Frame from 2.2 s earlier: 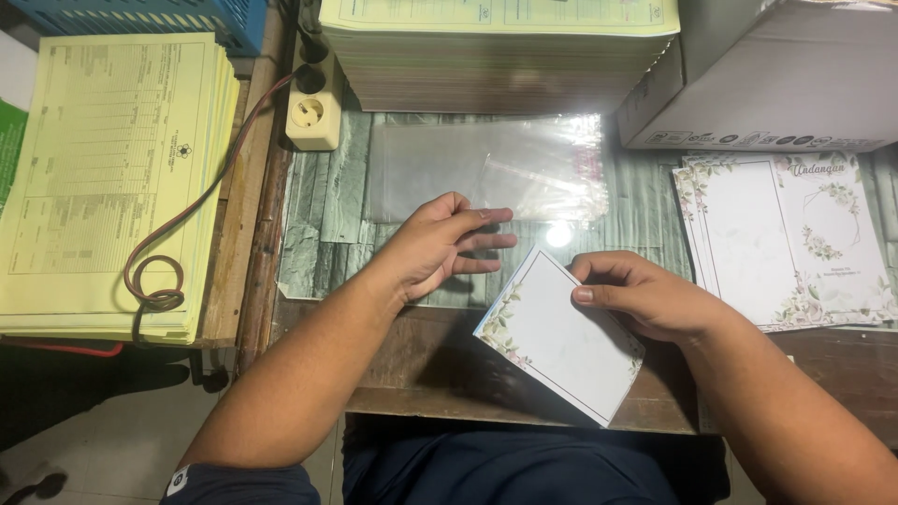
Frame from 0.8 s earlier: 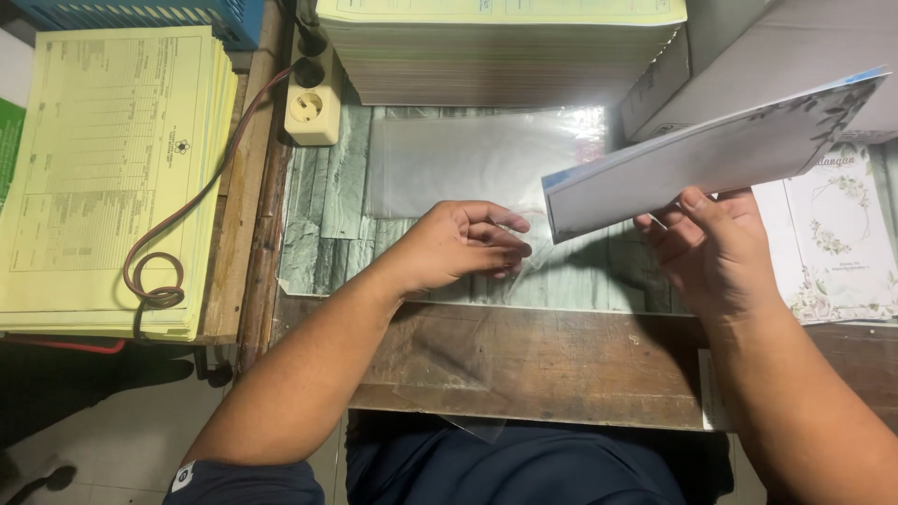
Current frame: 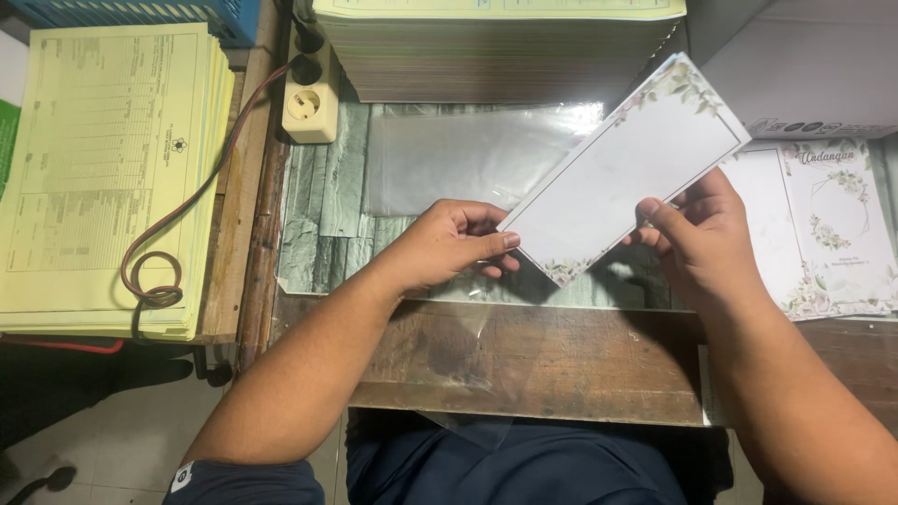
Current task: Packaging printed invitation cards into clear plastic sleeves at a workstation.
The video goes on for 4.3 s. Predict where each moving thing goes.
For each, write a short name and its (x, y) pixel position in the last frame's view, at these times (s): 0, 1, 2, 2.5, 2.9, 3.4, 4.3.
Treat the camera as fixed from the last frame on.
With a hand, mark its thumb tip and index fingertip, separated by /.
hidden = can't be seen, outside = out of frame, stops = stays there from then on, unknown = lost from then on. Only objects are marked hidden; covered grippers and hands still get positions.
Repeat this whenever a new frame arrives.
floral invitation card: (624, 171) (528, 276) (467, 335) (485, 328) (516, 302) (545, 277) (534, 282)
clear plastic sleeve: (470, 330) (473, 324) (477, 323) (496, 305) (516, 277) (548, 248) (535, 253)
left hand: (515, 245)/(523, 236) (517, 235)/(520, 228) (520, 227)/(526, 213) (513, 227)/(514, 203) (503, 195)/(502, 177) (504, 205)/(504, 189) (501, 199)/(497, 196)
right hand: (646, 204)/(660, 167) (603, 256)/(597, 220) (561, 307)/(536, 275) (590, 243)/(585, 227) (585, 248)/(588, 195) (613, 218)/(625, 182) (588, 245)/(586, 222)

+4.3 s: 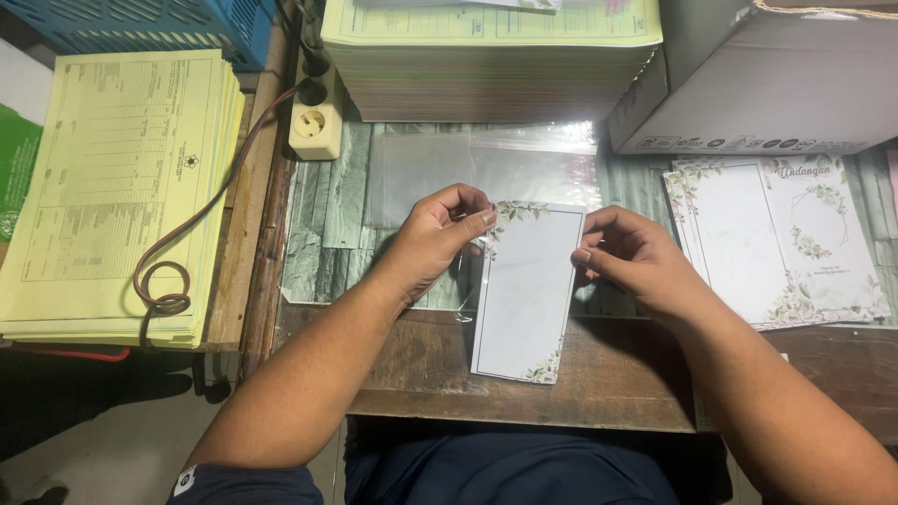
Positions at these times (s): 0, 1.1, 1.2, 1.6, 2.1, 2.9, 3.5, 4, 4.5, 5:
floral invitation card: (528, 292) (536, 256) (542, 249) (466, 153) outside outside stops
clear plastic sleeve: (528, 264) (541, 228) (549, 221) (463, 146) outside outside stops
left hand: (494, 212)/(490, 209) (498, 229)/(494, 206) (497, 236)/(496, 216) (438, 168)/(429, 158) outside (535, 74)/(506, 20) (531, 170)/(521, 123) (493, 230)/(486, 212) (489, 232)/(488, 218) (493, 234)/(488, 230)
right hand: (578, 255)/(576, 234) (582, 248)/(584, 219) (593, 240)/(597, 212) (583, 242)/(579, 217) (570, 266)/(559, 251) (568, 271)/(558, 264) (577, 269)/(567, 250) (671, 233)/(725, 181) (679, 234)/(720, 185) (690, 233)/(726, 187)

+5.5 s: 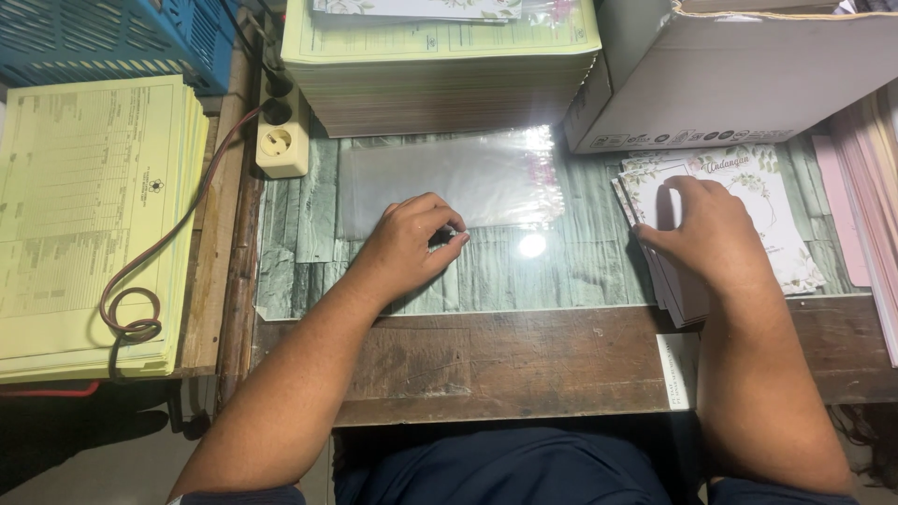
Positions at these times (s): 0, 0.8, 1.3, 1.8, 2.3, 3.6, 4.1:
floral invitation card: (725, 227) (563, 233) (526, 273) (504, 277) (521, 280) (500, 299) (523, 333)
left hand: (465, 240)/(461, 235) (440, 229)/(448, 166) (475, 292)/(477, 231) (470, 271)/(466, 209) (459, 253)/(463, 211) (471, 260)/(482, 217) (497, 289)/(501, 245)
right hand: (640, 231)/(662, 214) (662, 203)/(677, 152) (583, 238)/(584, 219) (523, 304)/(497, 262) (509, 310)/(486, 277) (503, 321)/(495, 247) (544, 319)/(514, 285)

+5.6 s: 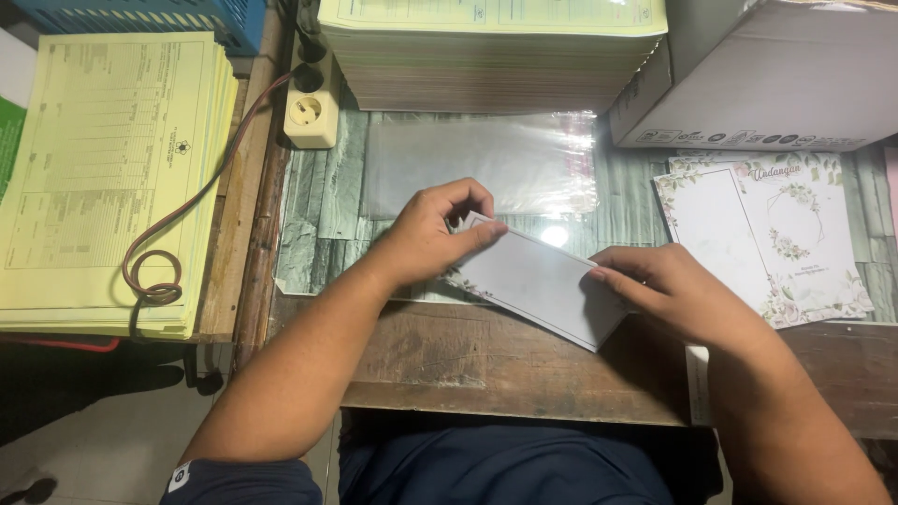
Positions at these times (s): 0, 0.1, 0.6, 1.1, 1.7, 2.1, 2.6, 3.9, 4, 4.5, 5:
floral invitation card: (539, 283) (523, 264) (534, 303) (572, 366) (568, 367) (573, 267) (540, 267) (646, 174) (696, 174) (675, 158) (613, 175)
clear plastic sleeve: hidden hidden hidden (479, 164) (480, 165) (513, 145) (507, 191) (480, 304) (475, 302) (476, 330) (459, 331)
left hand: (500, 238)/(489, 225) (485, 214)/(477, 209) (499, 231)/(491, 222) (480, 216)/(486, 177) (485, 206)/(485, 205) (450, 168)/(459, 172) (452, 184)/(475, 193) (489, 215)/(490, 194) (492, 221)/(495, 193) (514, 263)/(526, 214) (508, 244)/(512, 211)
right hand: (595, 271)/(579, 274) (605, 260)/(586, 268) (576, 295)/(555, 287) (587, 348)/(576, 342) (574, 346)/(569, 343) (606, 265)/(597, 263) (576, 260)/(570, 280) (625, 244)/(622, 223) (631, 223)/(636, 225) (621, 217)/(623, 198) (592, 247)/(593, 233)

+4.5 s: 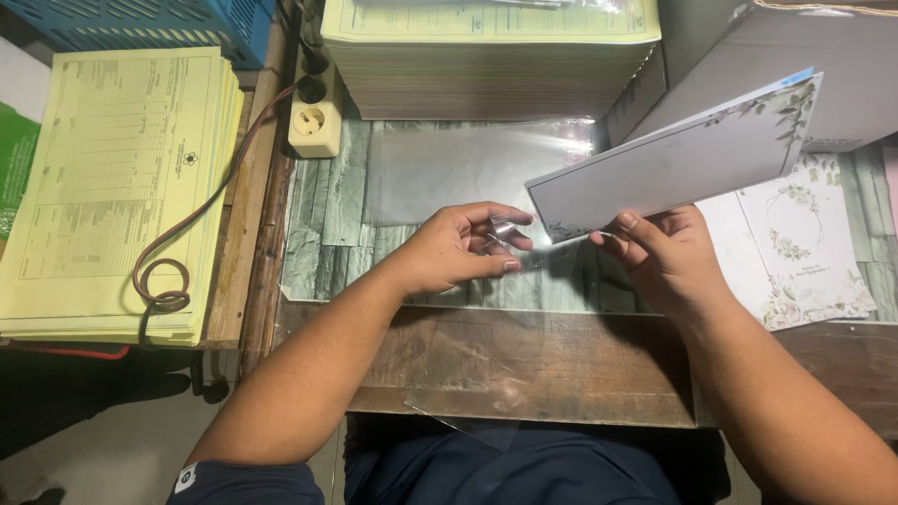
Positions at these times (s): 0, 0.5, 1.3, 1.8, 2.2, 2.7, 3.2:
floral invitation card: (673, 161) (612, 179) (555, 240) (543, 260) (518, 287) (482, 314) (483, 311)
clear plastic sleeve: (480, 334) (463, 335) (472, 316) (477, 314) (481, 306) (493, 303) (496, 297)
left hand: (516, 267)/(527, 218) (510, 248)/(514, 216) (512, 249)/(517, 223) (507, 257)/(511, 236) (508, 254)/(512, 230) (509, 249)/(512, 228) (511, 243)/(513, 225)
right hand: (622, 220)/(623, 202) (593, 250)/(594, 237) (618, 224)/(633, 182) (614, 226)/(614, 201) (594, 254)/(588, 230) (576, 288)/(556, 268) (579, 271)/(571, 252)

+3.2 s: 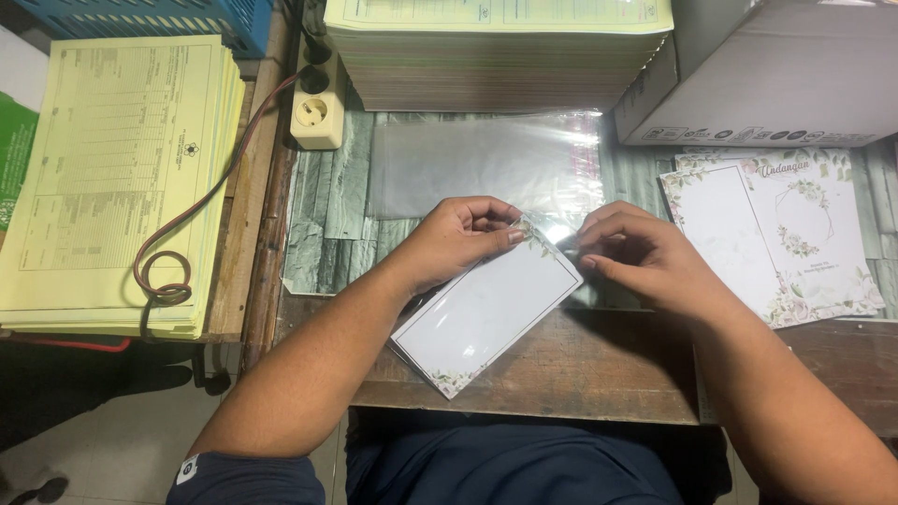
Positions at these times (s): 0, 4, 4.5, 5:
floral invitation card: (487, 307) (519, 294) (516, 294) (504, 274)
clear plastic sleeve: (501, 293) (527, 269) (524, 269) (514, 248)
left hand: (516, 238)/(518, 220) (500, 243)/(511, 215) (501, 243)/(511, 215) (496, 239)/(498, 199)

